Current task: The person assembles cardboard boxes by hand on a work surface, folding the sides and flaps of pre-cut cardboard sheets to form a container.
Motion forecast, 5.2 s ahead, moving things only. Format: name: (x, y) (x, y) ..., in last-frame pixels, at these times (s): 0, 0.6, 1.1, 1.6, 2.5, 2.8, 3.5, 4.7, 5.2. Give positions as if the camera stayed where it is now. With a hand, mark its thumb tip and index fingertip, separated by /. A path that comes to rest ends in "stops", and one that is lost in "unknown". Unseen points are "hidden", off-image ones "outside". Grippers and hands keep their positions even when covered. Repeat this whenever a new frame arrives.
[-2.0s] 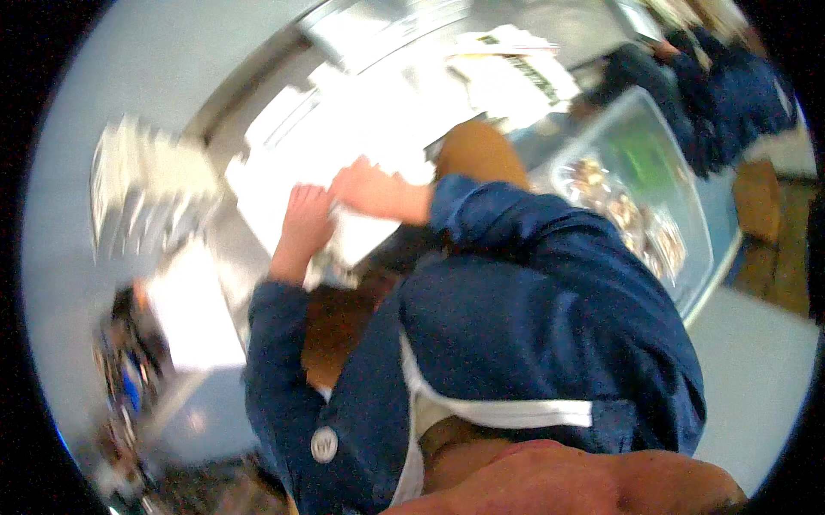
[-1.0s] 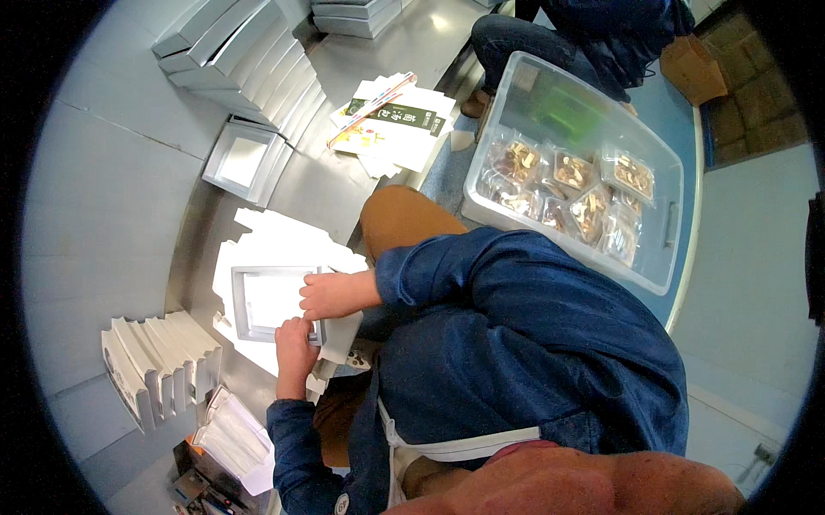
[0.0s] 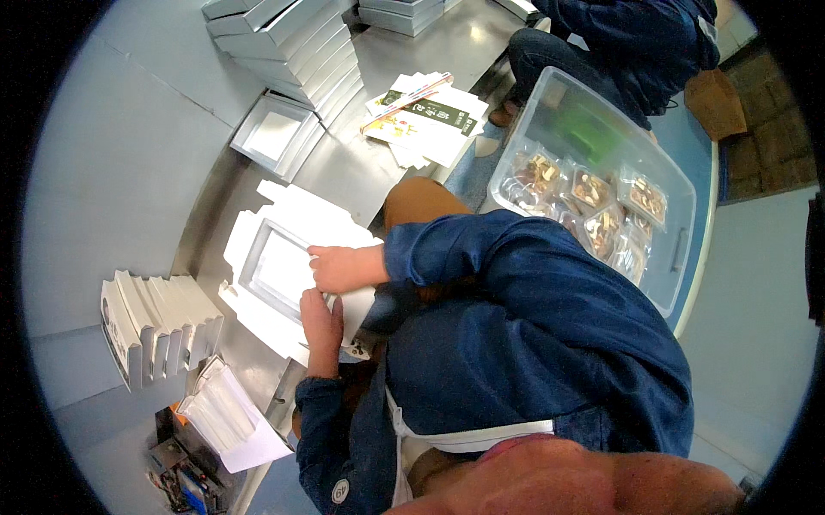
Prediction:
folded white cardboard tray: (284, 272) (283, 270) (281, 276) (293, 275) (296, 278) (290, 277) (289, 270) (265, 129) (265, 129)
left hand: (336, 303)/(326, 293) (336, 295)/(330, 293) (335, 292)/(333, 285) (339, 293)/(336, 284) (340, 294)/(338, 285) (340, 294)/(338, 285) (337, 305)/(307, 290) (347, 356)/(316, 353) (308, 333)/(279, 336)
right hand: (331, 284)/(335, 282) (337, 277)/(333, 276) (357, 268)/(335, 270) (359, 265)/(336, 269) (359, 263)/(336, 261) (361, 263)/(334, 264) (343, 286)/(325, 281) (316, 253)/(297, 230) (324, 238)/(319, 211)

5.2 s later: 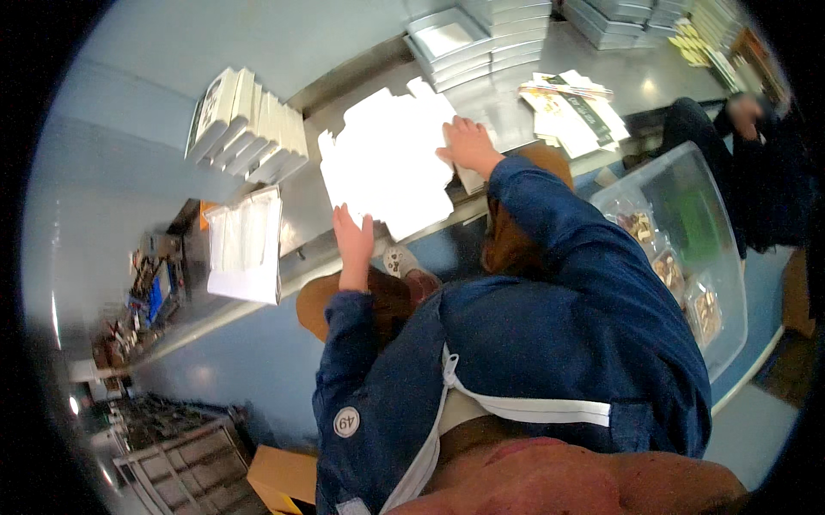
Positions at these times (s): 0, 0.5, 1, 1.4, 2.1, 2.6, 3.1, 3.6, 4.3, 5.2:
white die-cut cardboard sheet: (391, 162) (391, 162) (391, 162) (391, 162) (391, 162) (391, 162) (387, 163) (361, 150) (396, 175) (402, 170)
left hand: (370, 216)/(343, 204) (390, 172)/(372, 157) (393, 174)/(375, 157) unknown
right hand: (436, 152)/(445, 130) (431, 72)/(424, 59) (432, 34)/(419, 24) (426, 34)/(420, 27) (424, 30)/(413, 19) (425, 93)/(424, 77) (434, 154)/(441, 130) (447, 126)/(459, 101) (436, 143)/(436, 138) (395, 169)/(407, 142)

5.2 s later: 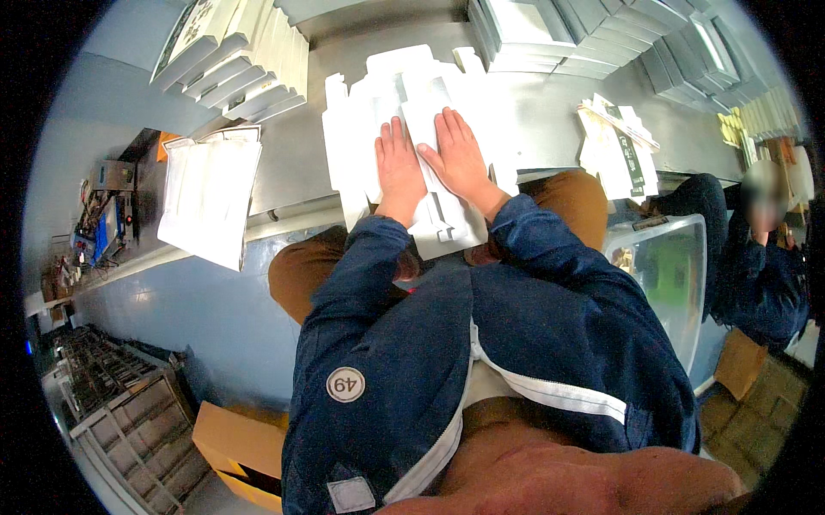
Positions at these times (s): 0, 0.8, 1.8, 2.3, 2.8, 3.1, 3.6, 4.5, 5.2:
white die-cut cardboard sheet: (427, 148) (426, 147) (419, 151) (427, 157) (436, 156) (442, 158) (426, 154) stops
left hand: (416, 153)/(402, 122) (397, 135)/(378, 115) (376, 154)/(359, 150) (390, 152)/(373, 128) (399, 139)/(375, 114) (418, 143)/(421, 109) (470, 161)/(473, 141) (451, 146)/(448, 111) (458, 149)/(457, 121)
right hand: (420, 145)/(440, 115) (484, 58)/(484, 50) (396, 182)/(401, 176) (401, 212)/(396, 197) (514, 149)/(510, 142) (497, 166)/(495, 153) (490, 180)/(490, 138) (464, 161)/(480, 139) (466, 155)/(486, 142)

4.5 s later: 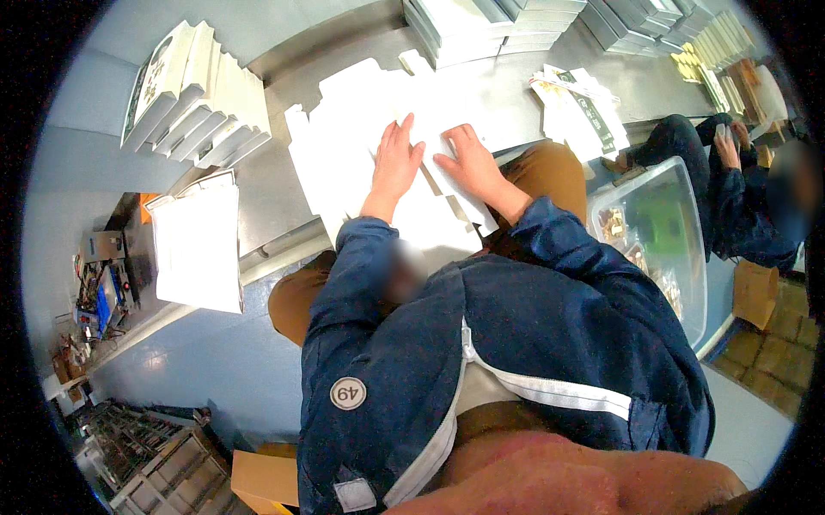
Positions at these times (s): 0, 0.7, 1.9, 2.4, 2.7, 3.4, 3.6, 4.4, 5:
left hand: (419, 147)/(409, 114) (427, 149)/(420, 122) (401, 148)/(407, 131) (359, 158)/(343, 139) (353, 163)/(339, 154) (344, 165)/(327, 158) (348, 169)/(318, 155) (370, 157)/(344, 126) (361, 154)/(340, 139)
right hand: (435, 159)/(446, 135) (436, 153)/(453, 137) (431, 154)/(432, 140) (423, 140)/(427, 137) (418, 138)/(421, 136) (422, 134)/(425, 133) (425, 135)/(427, 132) (418, 135)/(421, 131) (423, 140)/(424, 133)

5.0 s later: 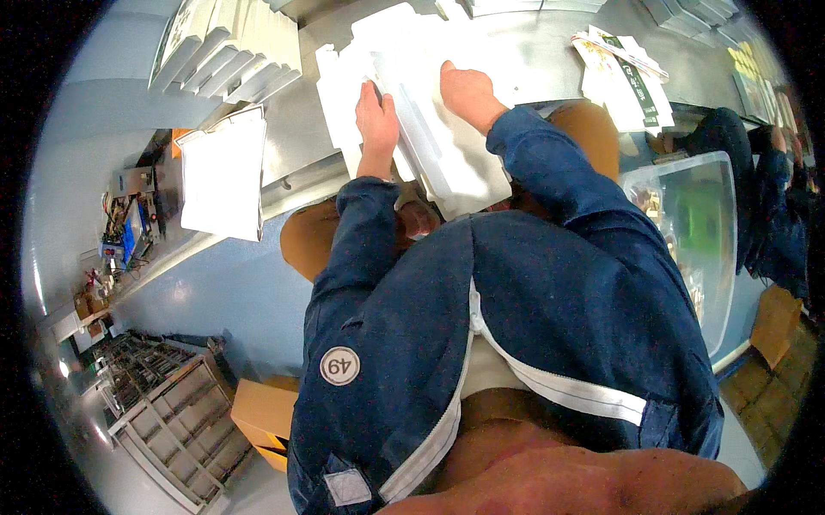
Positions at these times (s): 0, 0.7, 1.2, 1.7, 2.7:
left hand: (387, 94)/(366, 79) (387, 108)/(361, 84) (376, 125)/(345, 101) (381, 106)/(360, 75) (389, 153)/(398, 141)
right hand: (451, 84)/(453, 77) (451, 85)/(452, 79) (449, 87)/(449, 80) (446, 80)/(449, 69) (496, 157)/(476, 141)

